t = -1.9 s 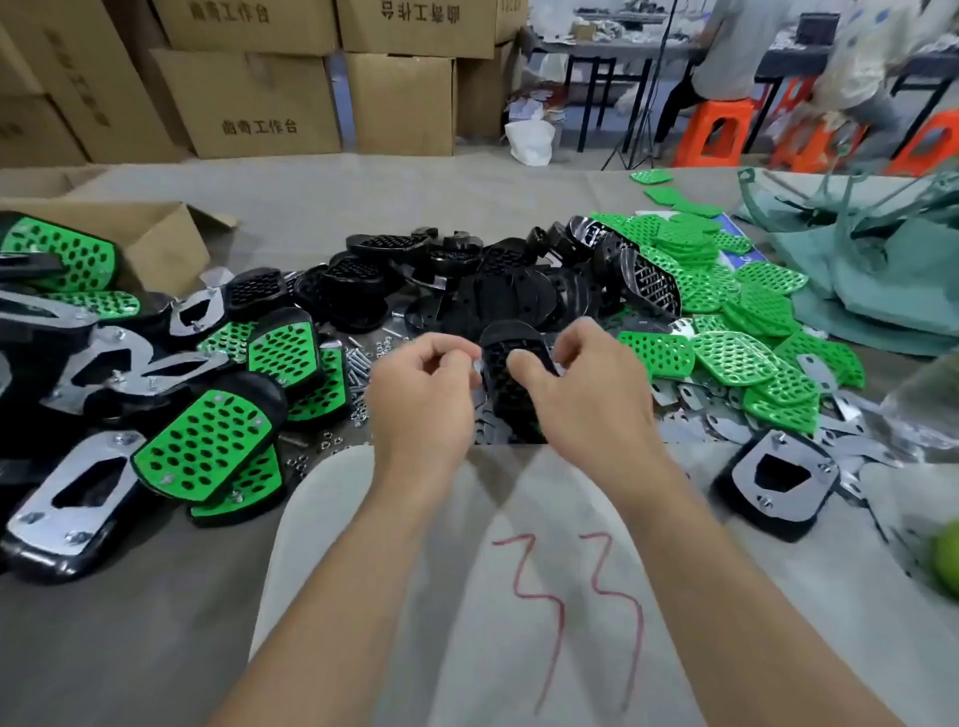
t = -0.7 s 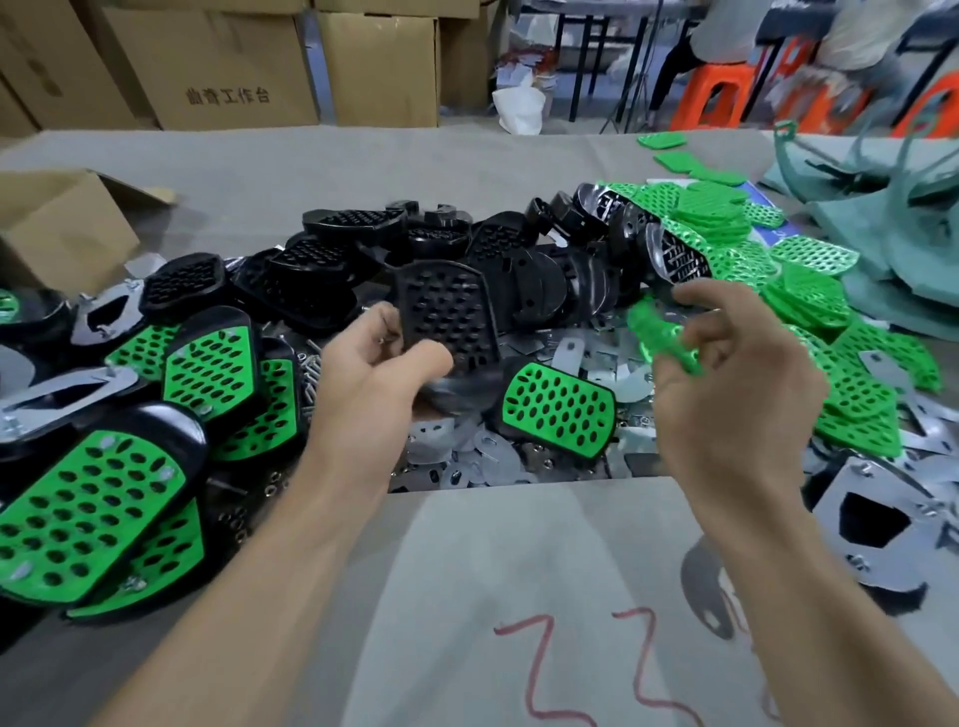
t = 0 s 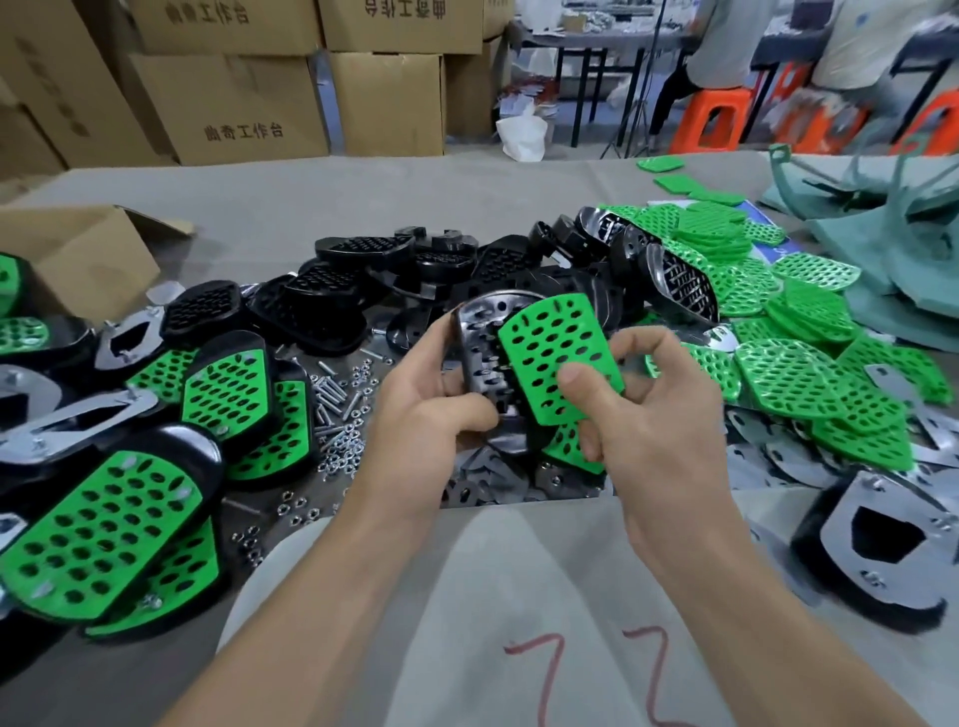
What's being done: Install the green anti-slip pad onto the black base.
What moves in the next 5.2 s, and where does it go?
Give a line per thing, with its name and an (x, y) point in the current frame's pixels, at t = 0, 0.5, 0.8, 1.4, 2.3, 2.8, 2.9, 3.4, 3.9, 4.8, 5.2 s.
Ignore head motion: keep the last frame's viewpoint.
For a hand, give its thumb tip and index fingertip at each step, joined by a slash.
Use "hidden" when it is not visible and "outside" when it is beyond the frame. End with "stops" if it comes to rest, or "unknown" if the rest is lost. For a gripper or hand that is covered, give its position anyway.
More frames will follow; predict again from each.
black plastic base: (502, 370) (508, 377) (500, 386) (502, 393) (519, 414) (530, 415) (531, 415) (526, 423) (518, 428) (536, 456) (557, 487)
green perforated anti-slip pad: (560, 358) (574, 342) (550, 356) (565, 403) (542, 390) (528, 410) (530, 410) (527, 414) (518, 421) (535, 438) (547, 475)
left hand: (498, 419)/(512, 315) (494, 376)/(504, 331) (486, 383)/(489, 321) (492, 397)/(495, 317) (514, 392)/(514, 316) (528, 392)/(528, 329) (530, 390)/(526, 327) (517, 403)/(527, 343) (511, 371)/(528, 365) (528, 375)/(543, 391) (538, 433)/(521, 470)
right hand: (566, 363)/(610, 362) (580, 369)/(585, 361) (572, 367)/(570, 371) (580, 374)/(577, 333) (580, 367)/(592, 358) (565, 371)/(571, 369) (569, 369)/(575, 367) (571, 374)/(565, 345) (544, 380)/(526, 360) (554, 407)/(526, 393) (543, 433)/(519, 378)

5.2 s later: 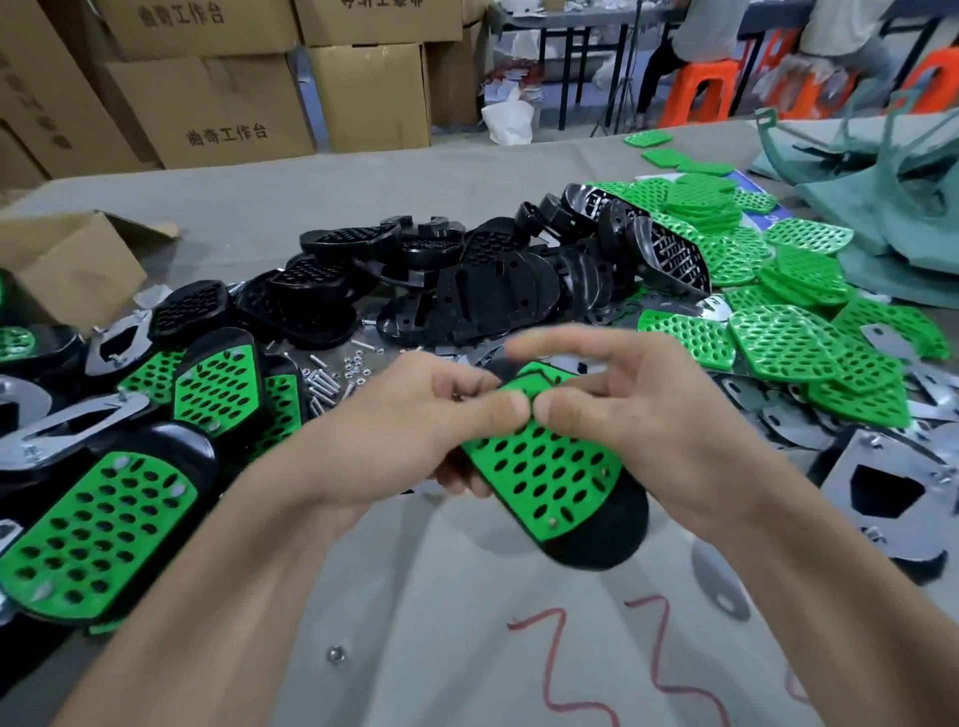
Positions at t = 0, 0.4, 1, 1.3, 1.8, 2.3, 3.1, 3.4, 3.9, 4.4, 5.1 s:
black plastic base: (551, 462) (541, 389) (524, 404) (524, 411) (509, 390) (540, 372) (482, 389) (479, 388) (484, 404) (475, 403) (482, 405)
green perforated anti-slip pad: (541, 450) (532, 380) (509, 402) (512, 410) (498, 393) (528, 378) (473, 404) (470, 403) (479, 422) (468, 418) (479, 423)
left hand: (529, 409)/(516, 447) (474, 331)/(516, 381) (461, 321)/(457, 409) (458, 329)/(452, 411) (423, 325)/(440, 412) (465, 330)/(499, 381) (431, 305)/(424, 405) (441, 304)/(431, 410) (480, 334)/(458, 422) (472, 330)/(430, 417) (499, 325)/(451, 416)
right hand: (535, 409)/(508, 355) (543, 341)/(523, 370) (535, 382)/(515, 363) (539, 385)/(518, 374) (533, 362)/(520, 368) (565, 360)/(544, 339) (500, 400)/(481, 365) (510, 375)/(487, 388) (512, 375)/(495, 383) (493, 423)/(471, 396) (499, 430)/(473, 383)

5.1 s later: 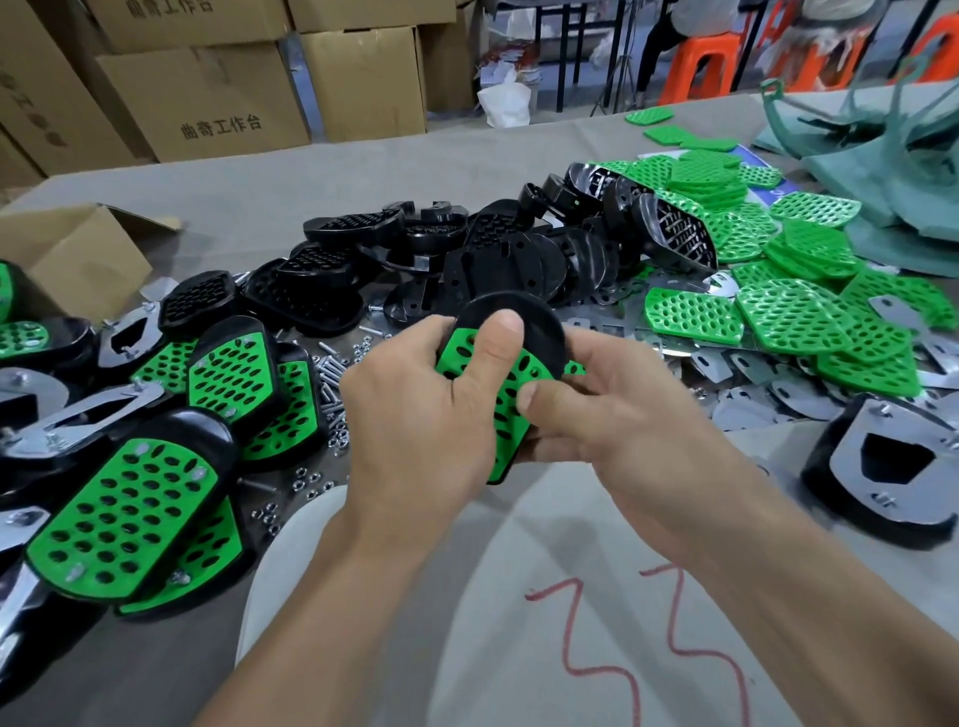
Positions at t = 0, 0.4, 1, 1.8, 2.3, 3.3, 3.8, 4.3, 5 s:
black plastic base: (494, 384) (499, 393) (489, 383) (499, 395) (495, 392) (486, 378) (476, 365) (501, 399) (454, 419)
green perforated anti-slip pad: (491, 402) (494, 410) (487, 400) (496, 414) (491, 411) (483, 398) (481, 383) (513, 411) (463, 428)
left hand: (510, 303)/(464, 395) (512, 313)/(462, 396) (490, 303)/(450, 401) (475, 308)/(470, 376) (465, 311)/(484, 376) (442, 300)/(445, 400) (462, 300)/(466, 356) (463, 336)/(462, 324) (417, 318)/(424, 371)
right hand: (511, 408)/(485, 362) (504, 432)/(489, 364) (514, 363)/(480, 367) (517, 373)/(488, 388) (514, 407)/(498, 362) (500, 444)/(483, 408) (512, 384)/(477, 389) (527, 386)/(551, 425) (480, 442)/(468, 422)

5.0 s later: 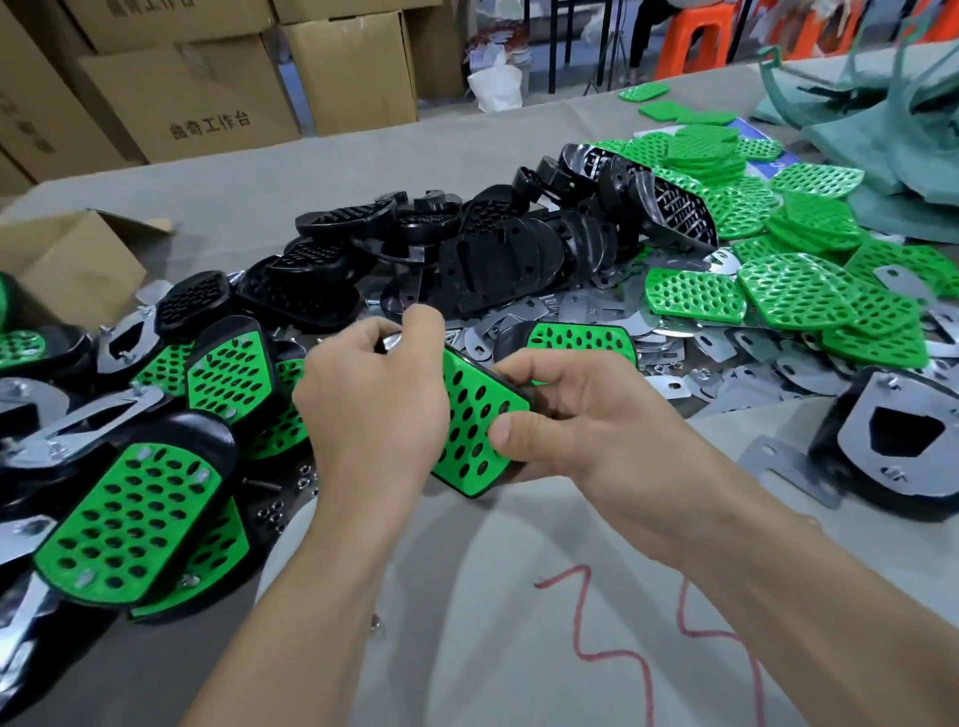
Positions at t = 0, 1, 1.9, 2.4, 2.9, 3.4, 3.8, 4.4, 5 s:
black plastic base: (457, 411) (492, 379) (502, 400) (513, 392) (547, 366) (540, 368) (547, 379) (527, 384) (525, 379)
green perforated anti-slip pad: (466, 420) (507, 379) (515, 396) (522, 387) (562, 361) (557, 364) (559, 374) (536, 380) (537, 375)
left hand: (414, 310)/(424, 363) (407, 287)/(442, 389) (441, 271)/(424, 392) (484, 293)/(501, 383) (537, 379)/(552, 357) (528, 402)/(545, 369) (539, 424)/(550, 364) (528, 383)/(537, 355) (508, 388)/(530, 356)
right hand: (484, 433)/(471, 413) (569, 275)/(569, 402) (527, 290)/(528, 362) (538, 271)/(576, 378) (594, 253)/(595, 356) (582, 264)/(563, 348) (589, 254)/(624, 357) (572, 271)/(589, 379) (567, 266)/(587, 382)

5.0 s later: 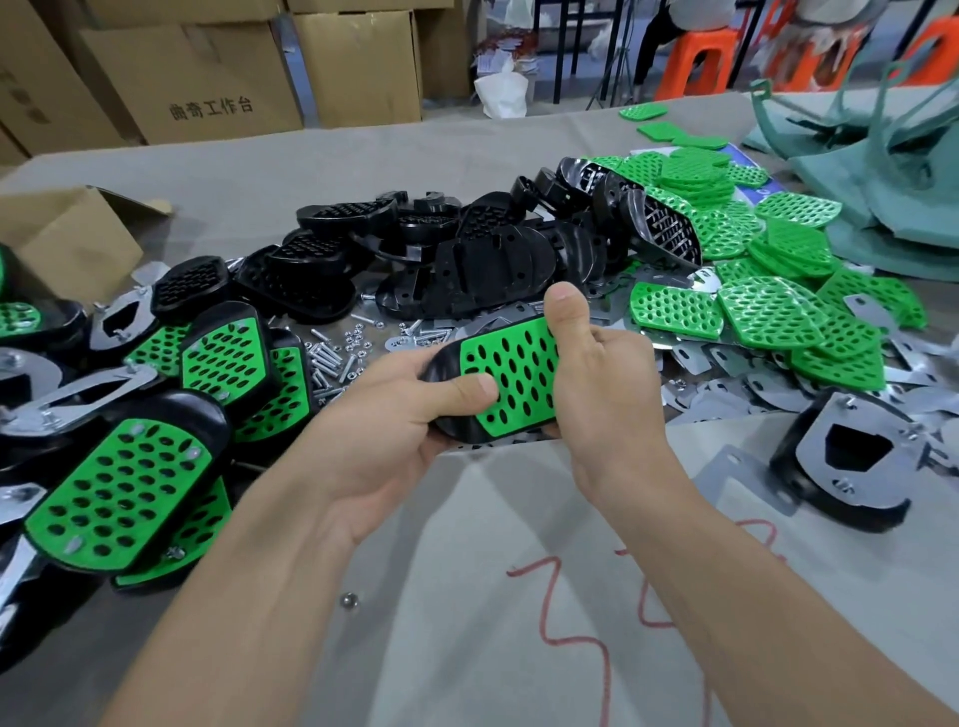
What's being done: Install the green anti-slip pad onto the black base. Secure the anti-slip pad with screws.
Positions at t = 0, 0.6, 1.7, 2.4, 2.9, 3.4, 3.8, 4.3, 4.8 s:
black plastic base: (509, 378) (333, 305) (328, 300) (420, 347) (453, 374) (465, 381) (470, 382) (465, 381) (471, 361)
green perforated anti-slip pad: (521, 375) (341, 293) (342, 290) (434, 343) (468, 372) (478, 380) (485, 384) (475, 385) (484, 348)
silver screw: hidden hidden hidden (518, 329) (491, 340) (461, 353) stops
left hand: (493, 386)/(516, 357) (317, 300)/(324, 283) (326, 302)/(299, 261) (426, 342)/(420, 298) (465, 359)/(457, 310) (480, 368)/(467, 323) (485, 369)/(477, 316) (468, 388)/(483, 335) (460, 369)/(431, 265)
right hand: (555, 275)/(568, 385) (456, 395)/(417, 397) (354, 392)/(337, 376) (522, 345)/(510, 307) (562, 318)/(544, 310) (484, 348)/(468, 341) (469, 350)/(461, 336) (449, 363)/(443, 318) (466, 358)/(466, 355)

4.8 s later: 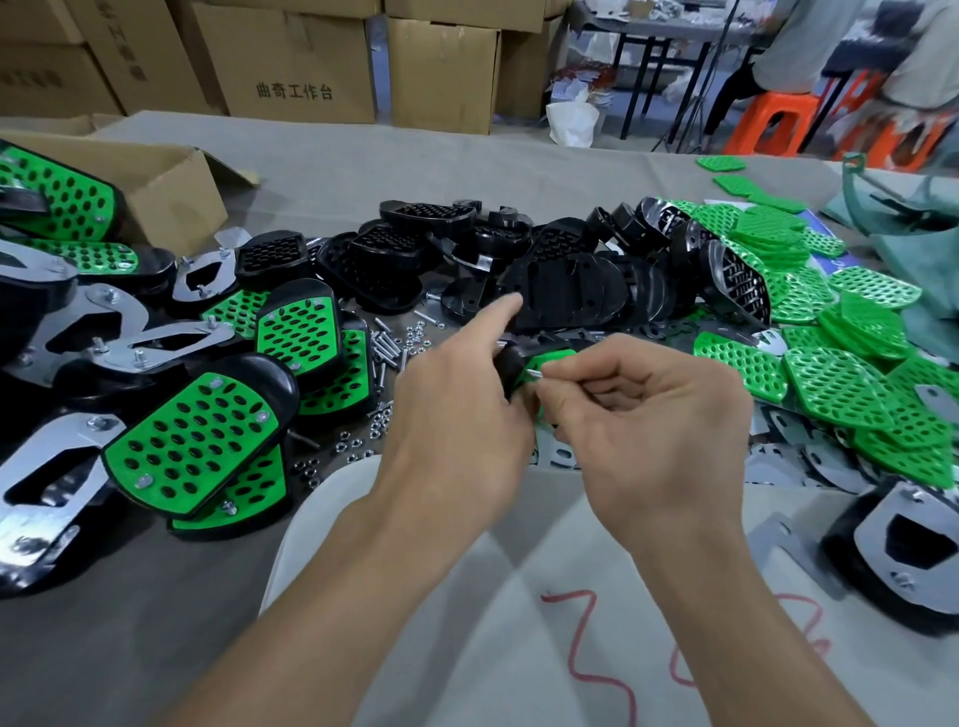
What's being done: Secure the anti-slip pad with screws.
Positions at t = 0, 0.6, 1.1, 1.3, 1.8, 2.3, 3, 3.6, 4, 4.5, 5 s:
black plastic base: (536, 378) (523, 354) (540, 368) (545, 364) (548, 376) (557, 387) (559, 407) (391, 289) (295, 257) (321, 255) (452, 320)
green perforated anti-slip pad: (551, 367) (533, 356) (552, 371) (550, 373) (563, 385) (569, 397) (570, 425) (397, 304) (302, 267) (327, 271) (453, 338)
silver screw: (533, 373) (526, 369) (527, 386) (539, 394) (527, 386) (556, 361) (467, 298) (402, 251) (297, 209) (331, 214) (482, 296)
left hand: (524, 384)/(516, 278) (512, 376)/(516, 254) (508, 406)/(518, 250) (531, 395)/(524, 251) (520, 386)/(537, 264) (577, 364)/(553, 390) (557, 388)/(561, 402) (367, 282)/(390, 285) (264, 240)/(288, 255) (288, 234)/(322, 249) (430, 287)/(451, 308)
right hand: (537, 374)/(543, 371) (543, 377)/(540, 385) (528, 395)/(544, 413) (553, 417)/(545, 406) (518, 398)/(512, 339) (546, 375)/(560, 354) (558, 357)/(539, 373) (513, 361)/(490, 337) (392, 328)/(387, 326) (411, 350)/(415, 349) (560, 385)/(556, 365)

